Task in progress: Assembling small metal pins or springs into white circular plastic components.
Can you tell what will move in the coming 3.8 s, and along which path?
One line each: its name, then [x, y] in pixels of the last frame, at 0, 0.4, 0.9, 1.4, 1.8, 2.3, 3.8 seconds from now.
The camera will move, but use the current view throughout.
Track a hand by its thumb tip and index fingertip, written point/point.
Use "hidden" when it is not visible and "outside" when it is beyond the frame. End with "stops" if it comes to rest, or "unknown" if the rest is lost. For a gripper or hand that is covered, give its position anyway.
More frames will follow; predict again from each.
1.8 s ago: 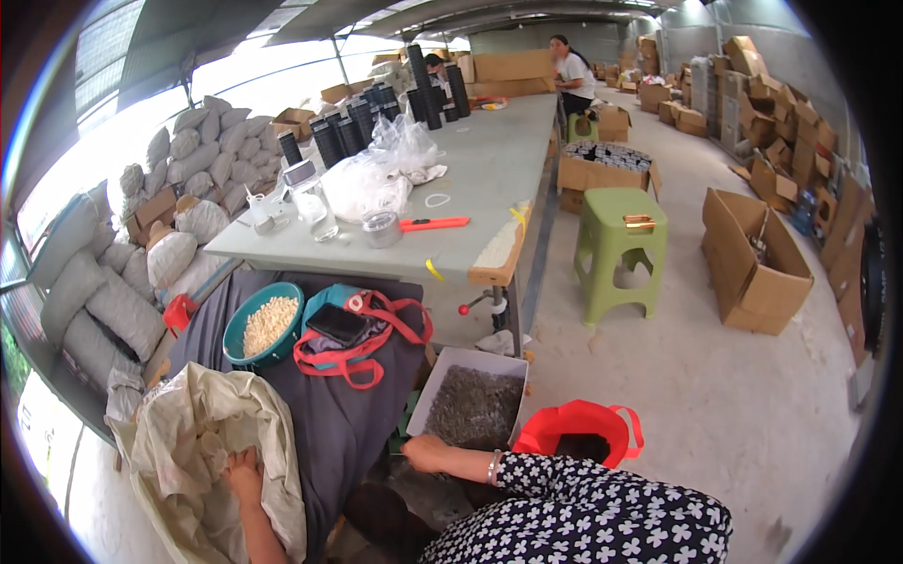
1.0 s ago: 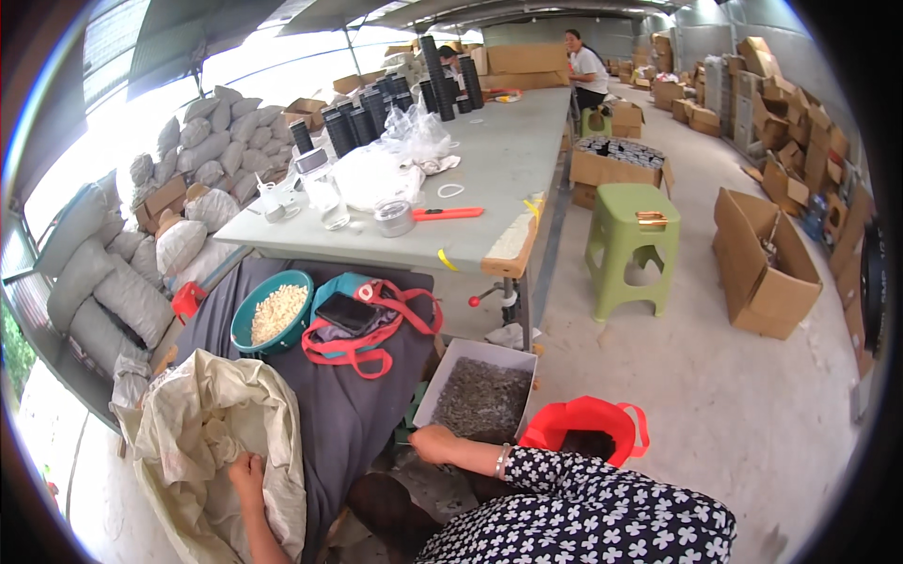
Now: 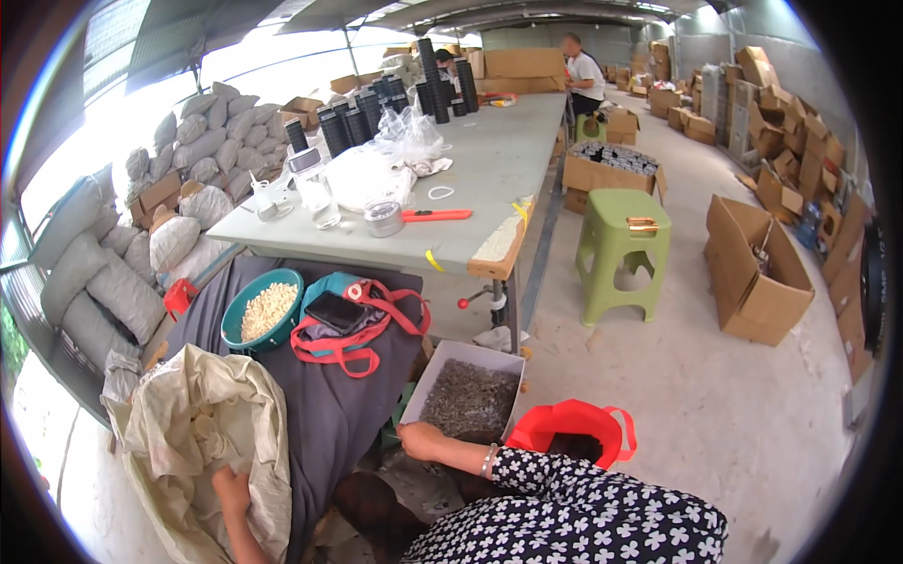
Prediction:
white round plastic lid: hidden [240, 434] [316, 457] [348, 466] [351, 474] [346, 475] [349, 468]
small dark-handled metal awl: [397, 439] [379, 438] [346, 436] [368, 445] stops
left hand: [240, 476]/[233, 479] [237, 447]/[244, 437] [316, 467]/[320, 450] [346, 476]/[353, 459] [349, 486]/[354, 466] [347, 486]/[351, 469] [348, 476]/[353, 463]
right hand: [408, 441]/[404, 433] [408, 427]/[405, 425] [350, 444]/[339, 431] [360, 450]/[362, 459] [364, 457]/[369, 466] [359, 457]/[365, 468] [360, 450]/[360, 463]

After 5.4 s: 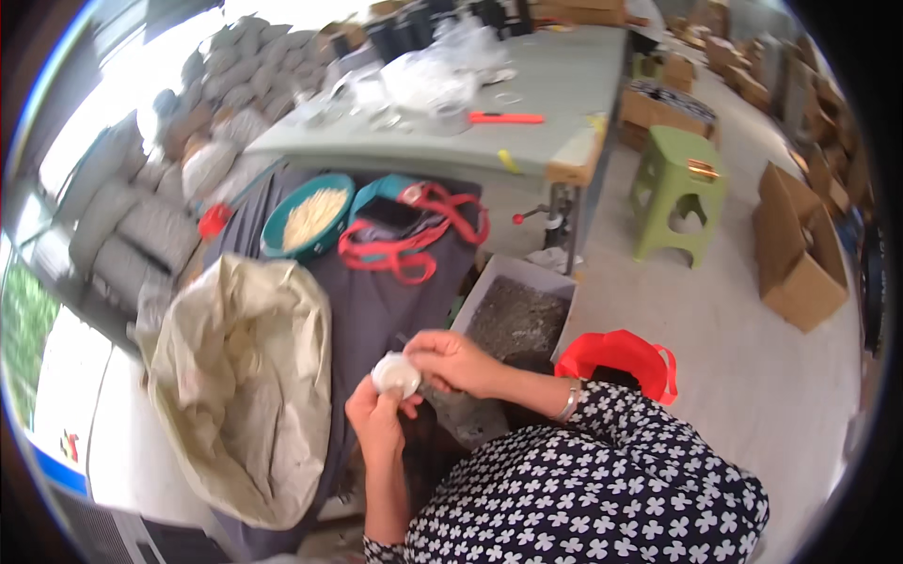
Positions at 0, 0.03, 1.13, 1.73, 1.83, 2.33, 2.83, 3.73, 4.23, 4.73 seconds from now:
white round plastic lid: [397, 375] [399, 374] [397, 387] [389, 381] [393, 378] [408, 372] [420, 384] [425, 403] stops
left hand: [396, 384]/[401, 366] [397, 385]/[402, 365] [398, 400]/[391, 403] [389, 393]/[394, 392] [393, 390]/[401, 382] [405, 380]/[413, 369] [419, 388]/[425, 381] [421, 409]/[427, 402] stops
right hand: [412, 358]/[404, 359] [417, 354]/[407, 352] [445, 386]/[414, 386] [434, 394]/[408, 379] [438, 393]/[408, 373] [436, 391]/[408, 371] [445, 366]/[420, 346] [538, 319]/[528, 308] [523, 322]/[517, 310] [464, 330]/[457, 317]

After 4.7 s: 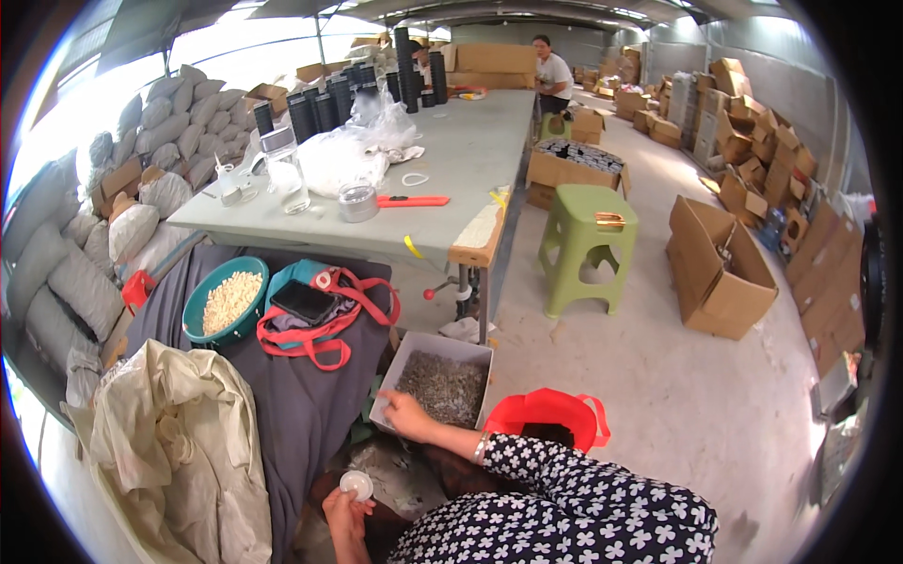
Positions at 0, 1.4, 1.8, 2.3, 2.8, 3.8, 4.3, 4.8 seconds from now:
right hand: [386, 409]/[378, 397] [358, 482]/[349, 481] stops

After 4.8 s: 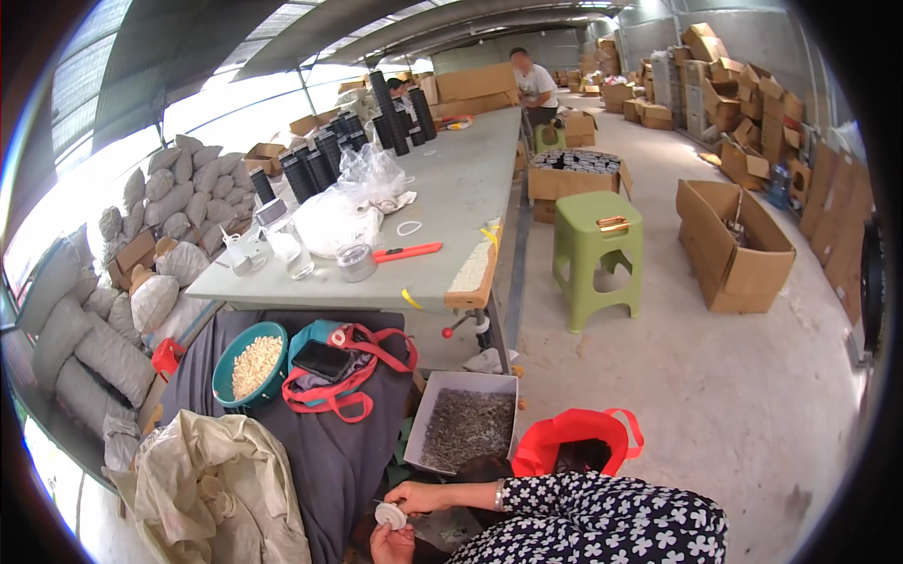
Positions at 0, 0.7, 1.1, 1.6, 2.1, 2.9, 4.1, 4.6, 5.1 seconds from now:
white round plastic lid: [391, 516] [391, 515] [390, 516] [382, 520] [408, 525] [396, 528] [400, 530] [407, 507] [349, 550]
small dark-handled metal awl: [392, 503] [393, 502] [394, 503] [392, 505] [392, 497] [398, 496] [384, 506] [422, 477] [450, 433]
left hand: [384, 525]/[385, 516] [385, 525]/[386, 514] [385, 525]/[385, 514] [377, 526]/[372, 511] [391, 515]/[399, 517] [377, 520]/[388, 524] [382, 519]/[395, 524] [384, 503]/[397, 503] [334, 553]/[329, 540]
right hand: [394, 517]/[388, 517] [394, 516]/[389, 517] [394, 517]/[389, 518] [396, 518]/[396, 518] [399, 513]/[397, 514] [395, 498]/[396, 497] [387, 506]/[380, 502] [412, 478]/[410, 475] [437, 425]/[434, 422]

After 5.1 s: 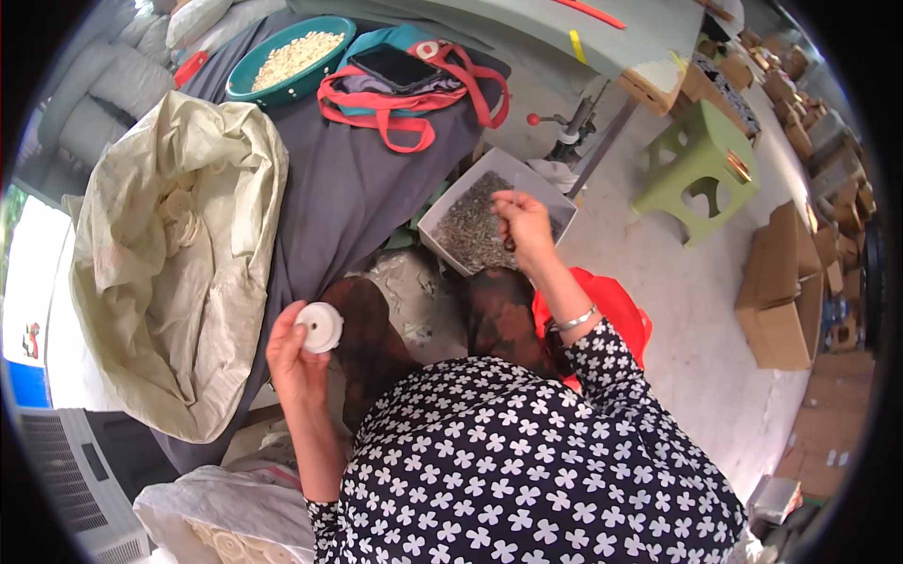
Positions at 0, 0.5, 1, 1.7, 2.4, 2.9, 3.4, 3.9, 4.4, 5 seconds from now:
white round plastic lid: [319, 327] [185, 531] hidden hidden hidden hidden hidden hidden hidden hidden
white round plastic lid: hidden hidden hidden hidden [176, 242] [360, 287] [396, 274] [387, 295] [378, 291] [380, 298]
small dark-handled metal awl: [504, 226] [445, 258] [448, 257] [443, 252] [435, 240] [410, 280] [436, 239] [402, 253] hidden hidden
left hand: [299, 327]/[299, 304] [183, 533]/[167, 528] [100, 410]/[78, 391] [211, 221]/[193, 219] [195, 265]/[184, 257] [351, 292]/[351, 279] [378, 295]/[381, 261] [386, 311]/[390, 290] [377, 308]/[381, 301] [380, 316]/[372, 319]
right hand: [496, 208]/[492, 202] [437, 259]/[434, 260] [436, 238]/[433, 247] [443, 244]/[438, 249] [436, 241]/[436, 246] [395, 249]/[384, 273] [419, 251]/[402, 245] [407, 280]/[387, 266] [434, 312]/[399, 290] [446, 318]/[408, 303]

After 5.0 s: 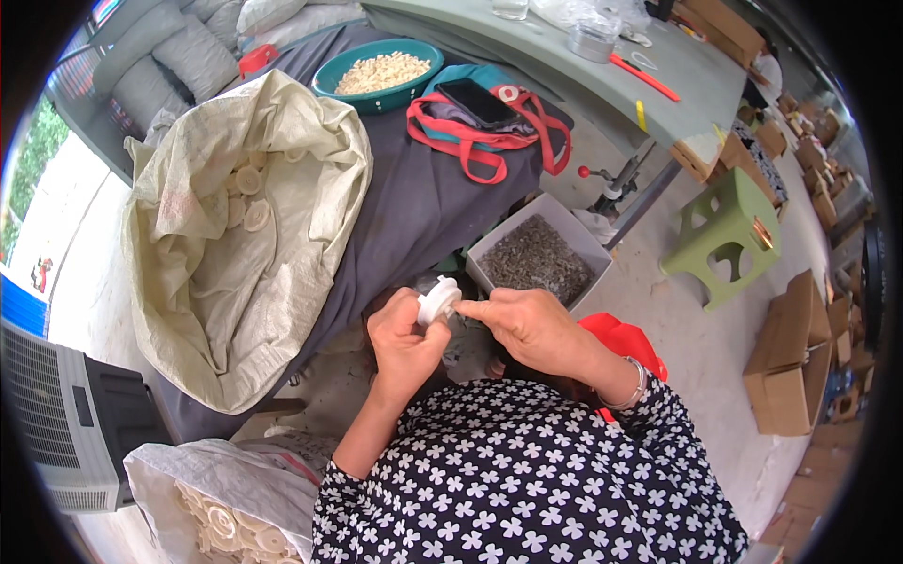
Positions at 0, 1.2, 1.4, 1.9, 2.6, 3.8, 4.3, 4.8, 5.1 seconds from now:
white round plastic lid: [439, 300] [443, 294] [430, 300] [440, 292] [471, 291] [440, 319] [434, 318] [171, 512] hidden
small dark-handled metal awl: hidden hidden hidden hidden [487, 257] [395, 115] [463, 267] [482, 264] [472, 270]
left hand: [435, 317]/[429, 317] [438, 304]/[445, 292] [427, 309]/[431, 298] [431, 305]/[438, 290] [451, 294]/[451, 264] [433, 302]/[442, 315] [419, 303]/[428, 301] [168, 510]/[153, 503] [191, 361]/[179, 343]
right hand: [495, 326]/[465, 308] [498, 287]/[480, 260] [546, 267]/[534, 246] [556, 264]/[556, 259] [480, 283]/[476, 275] [392, 135]/[388, 125] [469, 277]/[468, 273] [481, 268]/[480, 257] [473, 282]/[474, 273]

